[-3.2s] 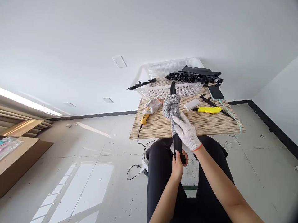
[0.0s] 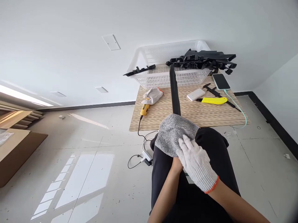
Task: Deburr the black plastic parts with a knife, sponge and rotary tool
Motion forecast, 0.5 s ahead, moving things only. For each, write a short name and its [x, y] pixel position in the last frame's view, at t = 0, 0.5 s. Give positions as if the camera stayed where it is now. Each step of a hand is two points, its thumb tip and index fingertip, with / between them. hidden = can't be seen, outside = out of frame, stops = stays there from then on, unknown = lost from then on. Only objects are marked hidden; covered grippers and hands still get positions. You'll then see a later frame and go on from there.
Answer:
long black plastic trim part: [176, 110] [175, 103]
grey cloth: [174, 132] [173, 110]
left hand: [185, 146]/[181, 139] [189, 143]/[184, 133]
right hand: [177, 148]/[177, 137] [174, 123]/[175, 115]

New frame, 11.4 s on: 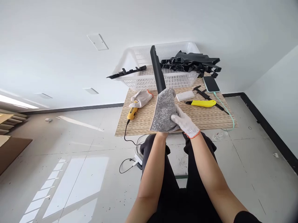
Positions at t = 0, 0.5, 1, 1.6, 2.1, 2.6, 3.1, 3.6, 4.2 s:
grey cloth: [164, 111] [164, 115] [170, 116] [165, 117] [162, 111] [164, 109] [168, 111] [166, 114] [165, 114]
left hand: [163, 111]/[166, 108] [162, 108]/[166, 108] [157, 106]/[166, 107] [154, 105]/[166, 105] [159, 108]/[167, 104] [151, 111]/[163, 106] [165, 110]/[158, 108] [162, 109]/[163, 111] [158, 108]/[161, 107]
right hand: [168, 116]/[168, 103] [169, 122]/[166, 109] [167, 116]/[169, 122] [165, 121]/[168, 119] [165, 119]/[165, 109] [163, 120]/[169, 102] [165, 124]/[168, 105] [164, 124]/[163, 108] [166, 119]/[165, 112]

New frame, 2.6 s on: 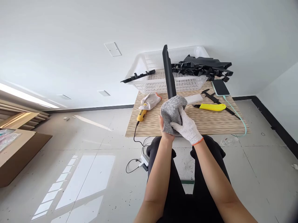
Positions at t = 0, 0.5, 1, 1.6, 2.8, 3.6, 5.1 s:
long black plastic trim part: [171, 92] [168, 96] [170, 96] [168, 97] [169, 98] [170, 103] [174, 98]
grey cloth: [172, 112] [176, 114] [175, 117] [173, 117] [172, 120] [177, 122] [178, 118]
left hand: [161, 114]/[171, 109] [174, 113]/[167, 110] [171, 112]/[171, 114] [167, 111]/[170, 110] [168, 113]/[169, 113] [170, 112]/[172, 115] [176, 115]/[171, 111]
right hand: [171, 123]/[178, 106] [174, 127]/[177, 108] [173, 127]/[172, 111] [175, 122]/[174, 114] [173, 124]/[173, 120] [179, 117]/[179, 109] [181, 119]/[180, 111]

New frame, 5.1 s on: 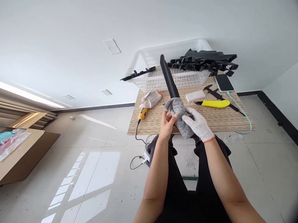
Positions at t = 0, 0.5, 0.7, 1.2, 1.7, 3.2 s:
long black plastic trim part: [175, 95] [168, 95] [168, 96] [175, 95] hidden [168, 105]
grey cloth: [180, 116] [176, 113] [177, 113] [181, 113] [180, 109] [176, 116]
left hand: [177, 113]/[172, 109] [169, 109]/[170, 107] [171, 110]/[170, 107] [179, 112]/[168, 105] [190, 110]/[184, 97] [177, 120]/[174, 112]
right hand: [182, 116]/[182, 108] [187, 110]/[181, 112] [184, 114]/[179, 111] [182, 115]/[180, 114] unknown

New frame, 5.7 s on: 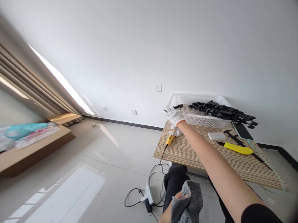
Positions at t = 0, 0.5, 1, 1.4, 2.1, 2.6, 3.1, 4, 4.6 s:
grey cloth: [189, 202] [195, 192] [201, 183] [205, 200] [193, 161] [192, 133] stops
long black plastic trim part: [174, 108] [240, 74] [237, 150] [207, 169] [207, 163] [205, 155] [204, 159] [207, 162] [205, 163]
yellow utility knife: [237, 148] [237, 148] [237, 148] [237, 148] [237, 148] [237, 148] [237, 148] [212, 135] [212, 135]
right hand: [164, 111]/[166, 107] [278, 44]/[262, 47] [237, 103]/[235, 110] [215, 155]/[214, 149] [212, 196]/[212, 183] [222, 201]/[214, 186] unknown

